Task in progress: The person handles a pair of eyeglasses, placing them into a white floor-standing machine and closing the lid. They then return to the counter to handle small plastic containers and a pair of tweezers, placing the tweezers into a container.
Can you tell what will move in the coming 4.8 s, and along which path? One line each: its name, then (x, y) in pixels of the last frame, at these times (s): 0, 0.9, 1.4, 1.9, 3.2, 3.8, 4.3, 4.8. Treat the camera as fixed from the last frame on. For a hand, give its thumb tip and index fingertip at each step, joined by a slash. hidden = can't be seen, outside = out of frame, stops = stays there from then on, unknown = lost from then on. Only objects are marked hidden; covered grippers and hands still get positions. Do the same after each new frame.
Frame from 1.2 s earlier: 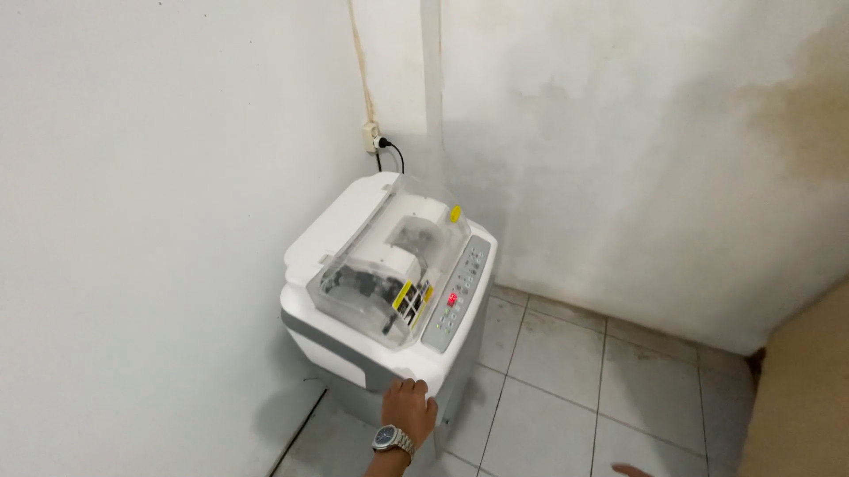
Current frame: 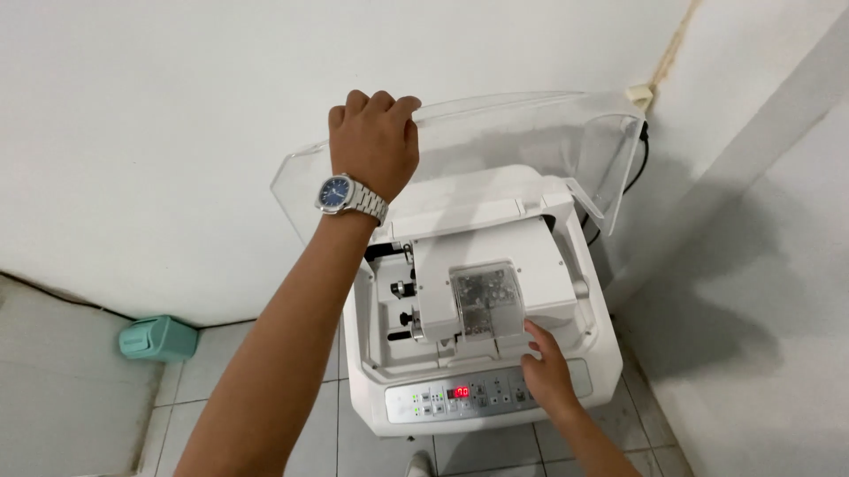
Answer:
large clear machine lid: (471, 143) (481, 127) (481, 127) (481, 127) hidden hidden hidden hidden
small clear chamber cover: (487, 302) (490, 256) (490, 256) (490, 256) hidden hidden hidden hidden
cut lens with grey block: hidden (496, 307) (535, 312) (396, 367) outside outside outside outside
right hand: (529, 356)/(525, 322) (494, 319)/(500, 331) (551, 314)/(543, 326) (408, 370)/(410, 399) outside outside outside outside

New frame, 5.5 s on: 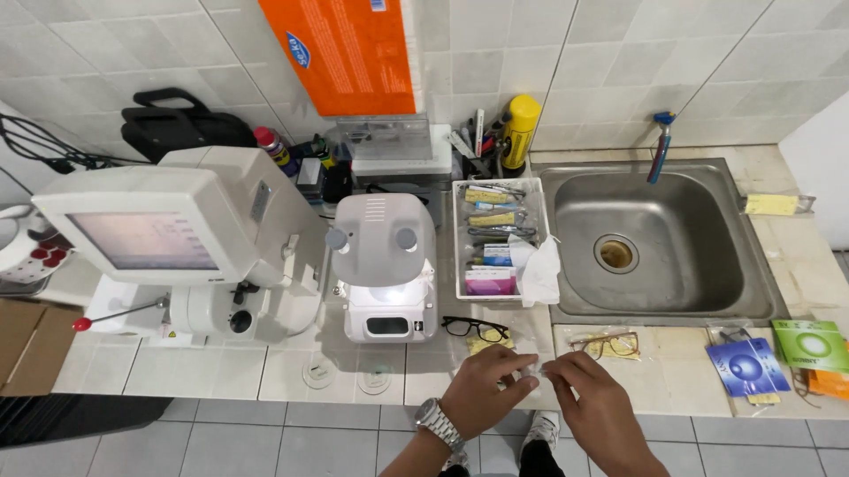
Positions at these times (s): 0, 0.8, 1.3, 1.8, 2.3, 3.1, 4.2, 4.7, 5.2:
cut lens with grey block: (536, 371) (488, 335) (495, 322) (471, 338) (483, 341) (480, 331) (467, 332) (465, 331) (538, 318)
black eyeglass frame: (474, 329) (474, 329) (474, 329) (474, 329) hidden hidden (456, 325) (476, 344) (540, 344)
small white tissue: (525, 375) (486, 344) (518, 342) (519, 321) (477, 305) (513, 337) (469, 263) stops
left hand: (534, 381)/(538, 359) (473, 340)/(483, 321) (495, 341)/(479, 311) (478, 342)/(473, 332) (479, 349)/(477, 338) (471, 342)/(470, 336) (435, 364)/(435, 359) (424, 352)/(426, 321) (478, 361)/(492, 382)
right hand: (554, 379)/(545, 373) (505, 344)/(503, 332) (515, 323)/(517, 306) (532, 329)/(525, 303) (515, 343)/(496, 325) (511, 338)/(504, 320) (467, 329)/(468, 332) (466, 332)/(469, 335) (547, 315)/(545, 311)

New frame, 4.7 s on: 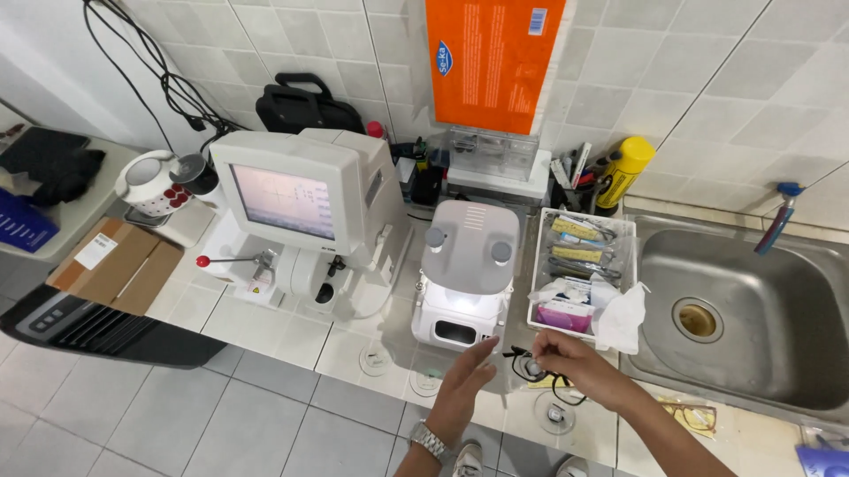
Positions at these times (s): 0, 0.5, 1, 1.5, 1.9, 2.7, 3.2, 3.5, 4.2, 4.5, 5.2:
cut lens with grey block: (536, 358) (630, 363) (573, 377) (561, 401) (561, 411) (554, 408) (551, 412) (555, 415) (558, 421) (564, 427) (562, 428)
black eyeglass frame: (544, 374) (629, 390) (583, 404) (583, 426) (580, 438) (568, 433) (566, 437) (564, 433) (570, 436) (577, 442) (569, 434)
left hand: (494, 367)/(499, 338) (556, 390)/(567, 415) (560, 371)/(564, 377) (549, 398)/(557, 387) (547, 407)/(555, 394) (540, 402)/(546, 392) (539, 406)/(542, 399) (540, 414)/(538, 408) (548, 431)/(541, 427) (557, 432)/(546, 434) (550, 432)/(544, 436)
right hand: (537, 359)/(540, 362) (640, 362)/(638, 358) (589, 373)/(573, 357) (572, 392)/(558, 386) (567, 401)/(569, 404) (566, 421)/(564, 427) (560, 420)/(565, 431) (566, 420)/(559, 421) (554, 413)/(550, 415) (559, 420)/(556, 420) (557, 421)/(558, 431)

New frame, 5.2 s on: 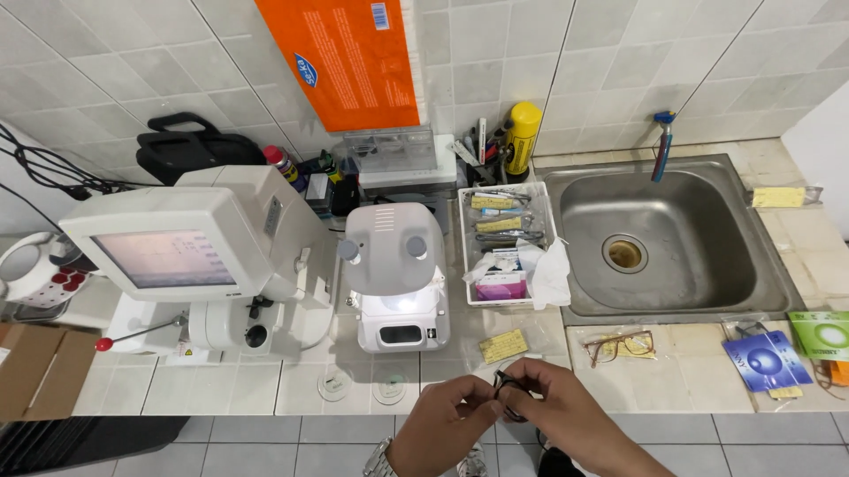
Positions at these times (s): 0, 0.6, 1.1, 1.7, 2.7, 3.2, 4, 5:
cut lens with grey block: (508, 396) (504, 388) (500, 382) (500, 383) (509, 340) (501, 345) (517, 380) (521, 397)
black eyeglass frame: (513, 400) (513, 396) (509, 388) (506, 385) (519, 351) (512, 354) (536, 371) (538, 389)
left hand: (497, 404)/(495, 409) (496, 403)/(489, 414) (483, 387)/(483, 389) (485, 388)/(483, 396) (501, 355)/(491, 363) (495, 359)/(485, 368) (490, 384)/(491, 382) (495, 392)/(490, 381)
right hand: (503, 391)/(505, 400) (499, 397)/(502, 402) (501, 402)/(514, 407) (499, 400)/(511, 408) (510, 359)/(516, 368) (507, 362)/(511, 370) (534, 374)/(542, 382) (534, 396)/(552, 404)

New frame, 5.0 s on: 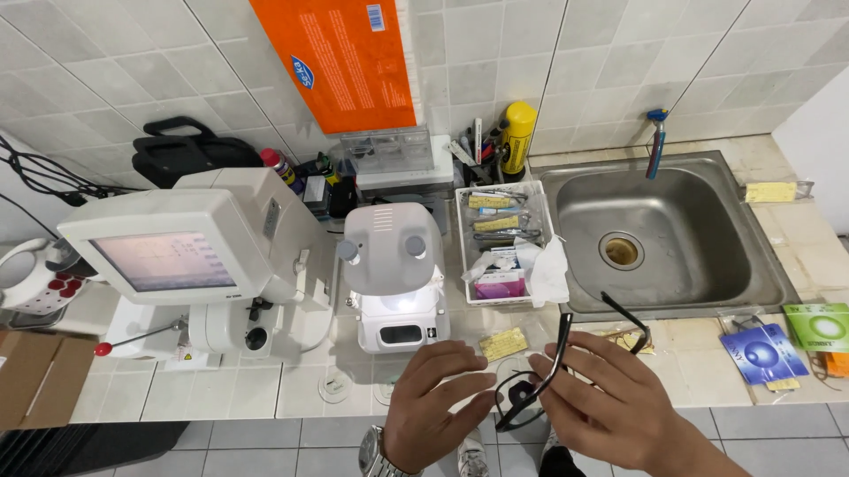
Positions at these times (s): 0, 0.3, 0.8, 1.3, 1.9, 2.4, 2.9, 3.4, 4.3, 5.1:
cut lens with grey block: (521, 394) (519, 393) (513, 384) (526, 377) (538, 403) (483, 373) (469, 381) (480, 357) hidden (508, 347)
black eyeglass frame: (539, 386) (528, 383) (517, 371) (537, 370) (549, 415) (486, 365) (491, 375) (495, 349) (522, 331) (520, 339)
round uncut lens with block: hidden hidden hidden hidden hidden hidden hidden (517, 379) (609, 428) outside
left hand: (495, 390)/(490, 379) (495, 394)/(496, 386) (501, 387)/(496, 379) (524, 409)/(511, 354) (549, 430)/(527, 387) (470, 355)/(483, 365) (457, 368)/(475, 374) (487, 363)/(486, 358) (510, 340)/(513, 324) (568, 384)/(556, 390)
right hand: (534, 392)/(553, 400) (528, 385)/(540, 387) (527, 388)/(523, 383) (540, 377)/(546, 373) (541, 400)/(544, 385) (513, 376)/(516, 363) (520, 371)/(516, 371) (522, 369)/(531, 341) (590, 438)/(622, 415) outside/(803, 466)

